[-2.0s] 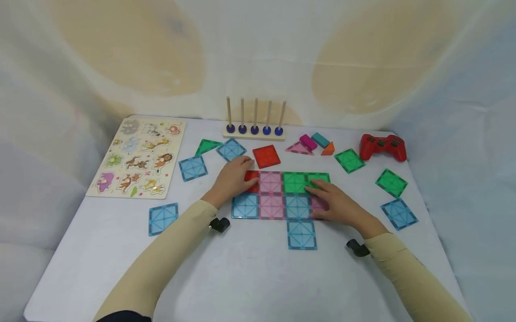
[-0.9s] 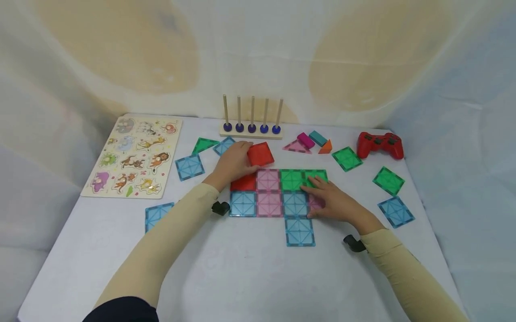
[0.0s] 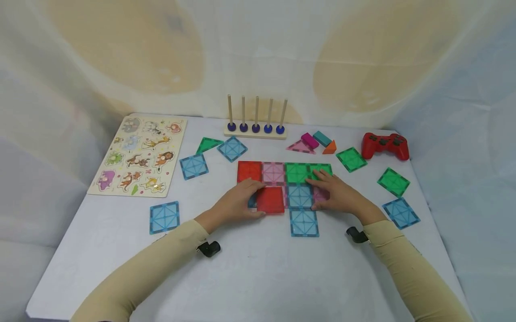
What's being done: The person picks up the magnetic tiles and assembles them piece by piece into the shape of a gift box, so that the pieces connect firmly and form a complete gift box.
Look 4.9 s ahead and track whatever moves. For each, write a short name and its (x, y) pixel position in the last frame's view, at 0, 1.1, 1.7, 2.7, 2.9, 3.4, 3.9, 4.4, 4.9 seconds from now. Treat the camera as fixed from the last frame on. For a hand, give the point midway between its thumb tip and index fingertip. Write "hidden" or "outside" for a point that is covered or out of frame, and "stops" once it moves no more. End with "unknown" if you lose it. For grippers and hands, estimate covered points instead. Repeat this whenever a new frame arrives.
multicolored magnetic tile assembly: (286, 184) (286, 184) (286, 184) (282, 189) (282, 191) stops
red square magnetic tile: (270, 199) (277, 218) (277, 222) (271, 228) (270, 230) stops
green square magnetic tile: (352, 159) (352, 159) (352, 159) (352, 159) (352, 159) (350, 159) (349, 161) (348, 166) (338, 168)
left hand: (266, 199) (274, 219) (274, 220) (269, 205) stops
right hand: (310, 194) (310, 194) (310, 194) (308, 198) (317, 187) (350, 162) (352, 164) (350, 169) (341, 172)

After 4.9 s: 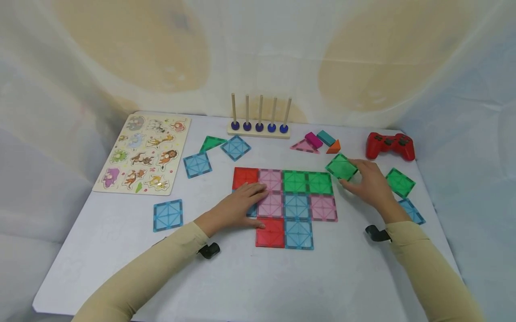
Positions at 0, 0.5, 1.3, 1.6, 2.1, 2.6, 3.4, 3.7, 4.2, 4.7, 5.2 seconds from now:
green square magnetic tile: (342, 168) (307, 166) (294, 163) stops
blue square magnetic tile: (235, 148) (235, 148) (235, 148) (235, 148) (235, 148) (235, 148) (236, 147) (237, 150) (254, 157) (266, 161) (270, 162)
left hand: (267, 209) (265, 213) (265, 213) (265, 213) (265, 212) (247, 171) (233, 152) (233, 154) (250, 159) (263, 161) (265, 161)
right hand: (345, 172) (312, 169) (298, 165) (298, 166) (304, 180) (308, 193) (308, 193) unknown

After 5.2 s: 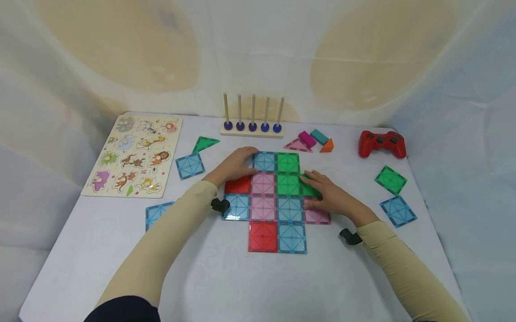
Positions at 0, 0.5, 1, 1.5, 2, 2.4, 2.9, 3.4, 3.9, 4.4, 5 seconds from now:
red square magnetic tile: (263, 237) (263, 237) (263, 237) (263, 237) (263, 237) (263, 237) (263, 235) (264, 233) (265, 224) (265, 221) (266, 219)
left hand: (259, 161) (257, 168) (255, 187) (258, 210) (263, 215) (265, 229) unknown

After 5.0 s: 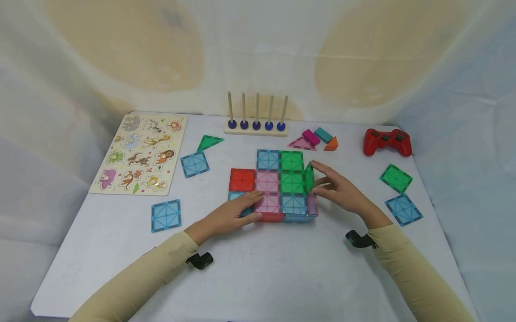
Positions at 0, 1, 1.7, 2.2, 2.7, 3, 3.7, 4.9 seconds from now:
multicolored magnetic tile assembly: (281, 194) (280, 191) (280, 190) (277, 190) (275, 190) (276, 191) (273, 189) (270, 189)
red square magnetic tile: (269, 217) (266, 214) (262, 210) (254, 203) (248, 198) (250, 200) (244, 186) (242, 173)
green square magnetic tile: (292, 161) (295, 162) (301, 164) (306, 169) (309, 177) (310, 177) (312, 186) (309, 199)
blue square magnetic tile: (268, 160) (271, 158) (278, 157) (284, 158) (291, 161) (291, 161) (299, 165) (304, 176)
left hand: (262, 206) (255, 198) (247, 193) (242, 182) (240, 174) (236, 182) (238, 169) (238, 148)
right hand: (313, 176) (312, 171) (314, 176) (316, 183) (320, 185) (327, 173) (325, 181) unknown

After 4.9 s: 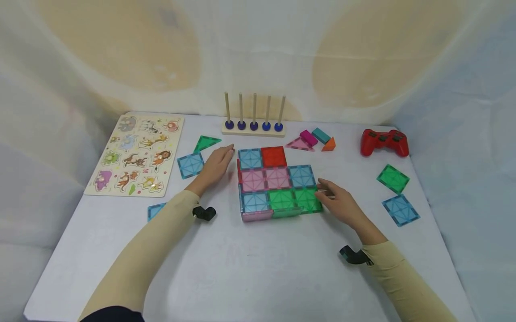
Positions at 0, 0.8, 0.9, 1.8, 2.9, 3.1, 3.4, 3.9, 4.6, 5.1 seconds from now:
multicolored magnetic tile assembly: (268, 190) (268, 190) (268, 190) (269, 189) (269, 187) (269, 188) (269, 187) (269, 187) (265, 177) (265, 177)
red square magnetic tile: (239, 174) (239, 174) (239, 174) (239, 174) (239, 174) (239, 174) (239, 174) (240, 172) (240, 159) (240, 159)
green square magnetic tile: (307, 199) (308, 200) (308, 200) (307, 197) (300, 197) (299, 197) (299, 196) (299, 196) (294, 185) (294, 184)
blue square magnetic tile: (302, 176) (302, 176) (301, 176) (301, 172) (293, 170) (293, 170) (294, 170) (293, 170) (293, 161) (293, 160)
left hand: (235, 148) (237, 149) (238, 148) (243, 149) (245, 156) (245, 156) (243, 159) (242, 166) (242, 153) (242, 155)

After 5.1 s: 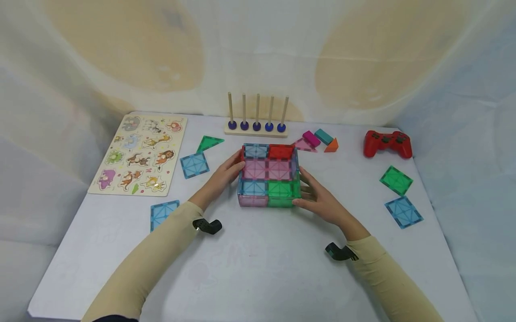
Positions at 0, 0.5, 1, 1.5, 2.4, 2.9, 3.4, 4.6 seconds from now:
green square magnetic tile: (396, 180) (396, 180) (396, 180) (396, 180) (382, 178) (346, 184) (344, 184) (292, 155)
right hand: (297, 183) (297, 185) (315, 186) (364, 175) (381, 179) (346, 185) (344, 185) (293, 157)

